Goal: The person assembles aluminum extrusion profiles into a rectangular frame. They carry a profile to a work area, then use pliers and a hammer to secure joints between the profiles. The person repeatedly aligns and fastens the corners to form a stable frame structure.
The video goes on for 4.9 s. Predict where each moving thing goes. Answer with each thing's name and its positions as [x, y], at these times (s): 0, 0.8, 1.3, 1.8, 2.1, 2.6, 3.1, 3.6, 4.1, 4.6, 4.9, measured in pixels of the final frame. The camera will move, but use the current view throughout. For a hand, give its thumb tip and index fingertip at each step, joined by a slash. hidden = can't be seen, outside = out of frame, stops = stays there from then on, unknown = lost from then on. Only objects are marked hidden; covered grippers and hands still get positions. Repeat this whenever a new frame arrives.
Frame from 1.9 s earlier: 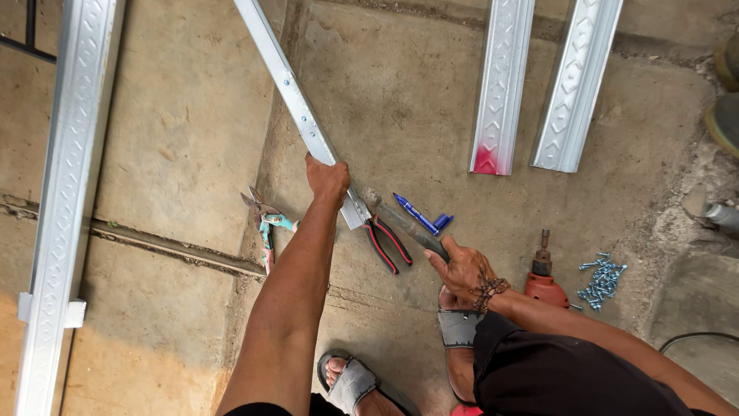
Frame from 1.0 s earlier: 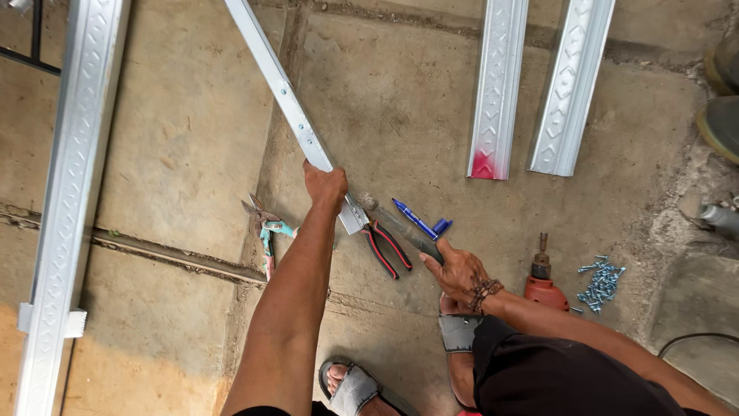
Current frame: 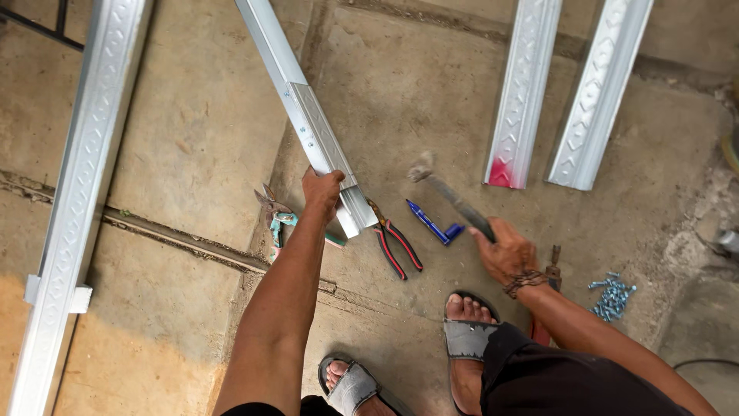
metal channel with screwed sleeve: [289, 81] [102, 167] outside [187, 377] [232, 347] [250, 338] [241, 348] stops
metal channel with red-painted end: [523, 83] [523, 83] [523, 83] [523, 83] [523, 83] [523, 83] [513, 51] outside outside [114, 359] [123, 359]
hammer: [456, 202] [481, 191] stops
left hand: [342, 175]/[332, 166] [266, 273]/[260, 245] [215, 343]/[197, 327] [260, 316]/[261, 311] [325, 299]/[327, 290] [349, 299]/[357, 294] [326, 265]/[329, 281] [184, 372]/[160, 261] [279, 293]/[277, 292] [302, 310]/[288, 307] [310, 306]/[298, 303]
right hand: [472, 231]/[486, 224] [382, 245]/[374, 231] [329, 354]/[303, 319] [305, 295]/[297, 285] [388, 172]/[386, 157] [497, 95]/[574, 72] [527, 61]/[530, 67] [366, 264]/[318, 246] [332, 343]/[290, 268] [342, 320]/[321, 265] [346, 317]/[325, 264]

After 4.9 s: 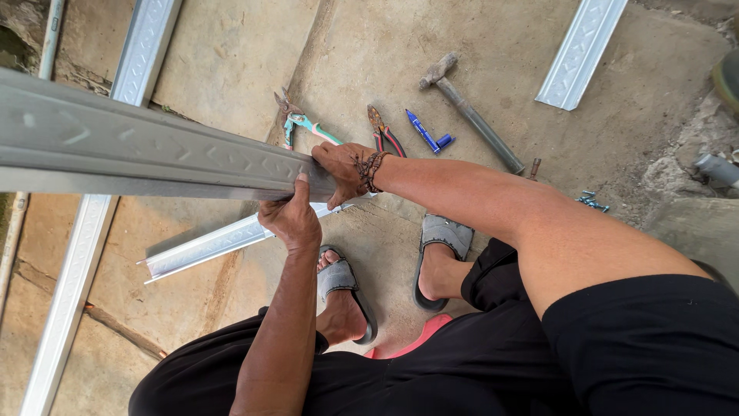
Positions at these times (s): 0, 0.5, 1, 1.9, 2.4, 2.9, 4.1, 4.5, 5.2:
metal channel with screwed sleeve: [245, 232] [245, 232] [245, 232] [245, 232] [245, 232] [245, 232] [224, 246] [240, 255] [234, 258]
metal channel with red-painted end: [150, 150] [147, 167] [150, 186] [139, 182] outside outside outside stops
pliers with red and black handles: [382, 132] [382, 132] [382, 132] [382, 132] [382, 132] [382, 132] [403, 150] [378, 187] [371, 168]
left hand: [301, 176]/[292, 173] [310, 186]/[302, 183] [308, 191]/[303, 188] [303, 184]/[297, 177] [315, 155]/[277, 115] [319, 227]/[300, 180] [320, 210]/[304, 199] [315, 199]/[309, 189] [318, 200]/[306, 186]
right hand: [335, 208]/[322, 159] [340, 214]/[328, 163] [335, 212]/[324, 162] [334, 206]/[321, 157] [384, 75]/[417, 36] [500, 59]/[557, 36] [416, 163]/[430, 175] [398, 206]/[394, 204] [395, 189]/[392, 186]

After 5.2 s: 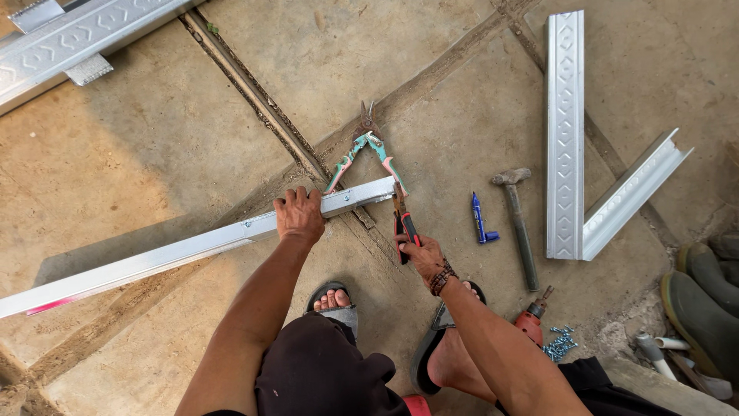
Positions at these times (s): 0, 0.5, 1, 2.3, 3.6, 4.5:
pliers with red and black handles: [403, 221] [414, 245] [417, 239] [400, 219] stops
right hand: [403, 247]/[398, 241] [417, 269]/[426, 261] [409, 257]/[411, 263] [391, 240]/[401, 244] [398, 246]/[403, 245] [395, 244]/[398, 242]

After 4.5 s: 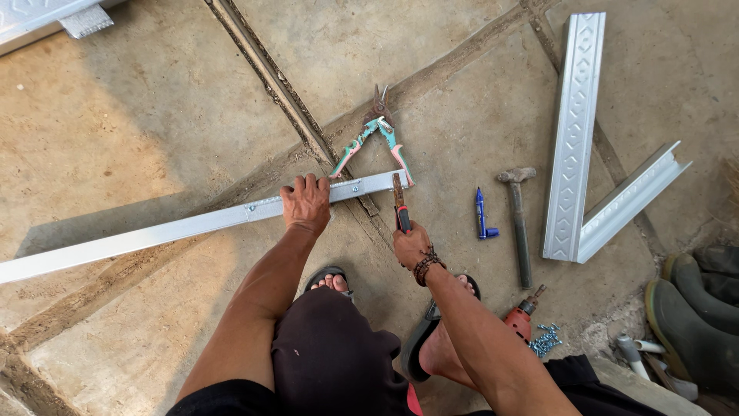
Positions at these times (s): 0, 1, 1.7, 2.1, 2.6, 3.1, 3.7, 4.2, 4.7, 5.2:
pliers with red and black handles: [401, 209] [400, 214] [399, 212] [397, 212] [399, 212] [399, 210] [398, 216] [419, 225] [406, 230] [399, 218]
left hand: [319, 200]/[321, 190] [321, 198]/[322, 189] [321, 200]/[322, 189] [321, 200]/[322, 189] [321, 200]/[322, 189] [320, 199]/[321, 190] [327, 202]/[313, 168] [315, 223]/[304, 199] [321, 214]/[307, 184] [311, 211]/[309, 194]
right hand: [395, 232]/[398, 231] [395, 237]/[398, 233] [394, 236]/[396, 232] [394, 238]/[397, 230] [395, 234]/[399, 227] [392, 228]/[396, 233] [398, 239]/[399, 241] [413, 245]/[411, 240] [402, 251]/[405, 252] [394, 240]/[398, 239]

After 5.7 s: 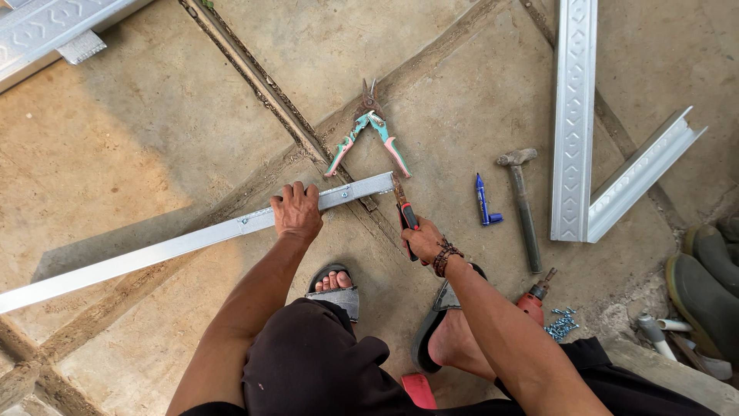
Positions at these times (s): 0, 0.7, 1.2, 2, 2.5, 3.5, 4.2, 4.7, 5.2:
metal channel with screwed sleeve: [196, 239] [197, 242] [197, 243] [193, 231] [193, 237] [191, 245] [202, 247] [223, 229] [210, 235]
metal channel with red-painted end: [574, 113] [574, 113] [574, 113] [574, 113] [574, 113] [574, 113] [574, 113] [576, 92] [586, 108]
pliers with red and black handles: [405, 211] [406, 210] [396, 215] [400, 221] [420, 225] [412, 235] [430, 218] [428, 228] [428, 228]
left hand: [314, 213]/[311, 196] [315, 212]/[314, 197] [316, 212]/[313, 198] [317, 215]/[302, 185] [306, 225]/[300, 203] [316, 237]/[305, 210] [315, 240]/[301, 219] [315, 233]/[297, 196] [316, 232]/[297, 194]
right hand: [404, 233]/[406, 228] [404, 232]/[408, 228] [396, 240]/[401, 223] [404, 244]/[401, 237] [418, 245]/[413, 233] [413, 257]/[409, 246] [422, 235]/[441, 221] [544, 174]/[608, 162] [564, 174]/[593, 171]

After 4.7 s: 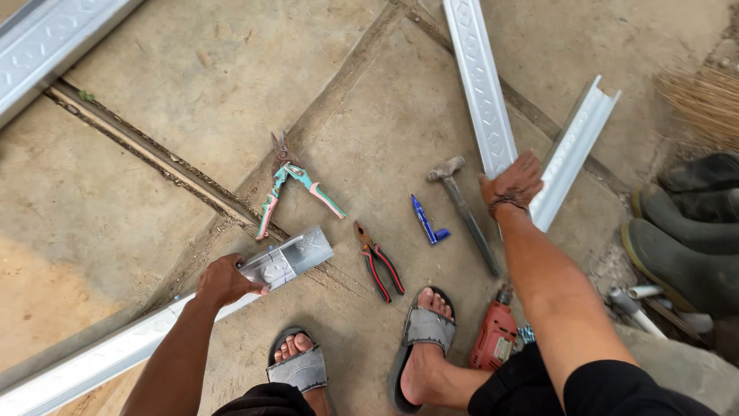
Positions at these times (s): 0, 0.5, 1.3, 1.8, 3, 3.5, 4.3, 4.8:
metal channel with screwed sleeve: [156, 326] [140, 339] [127, 341] stops
metal channel with red-painted end: [484, 92] [497, 105] [362, 109] [410, 115] [241, 139] [224, 142] [159, 166] [251, 169]
left hand: [266, 296]/[241, 260] [266, 294]/[239, 259] [376, 217]/[292, 153] [380, 230]/[317, 165] [348, 250]/[292, 199] [348, 251]/[294, 197] [340, 256]/[321, 209] [354, 262]/[327, 216]
right hand: [480, 174]/[535, 150] [497, 171]/[524, 160] [341, 258]/[331, 222] [339, 254]/[326, 217] [327, 260]/[299, 205] [327, 259]/[300, 199] stops

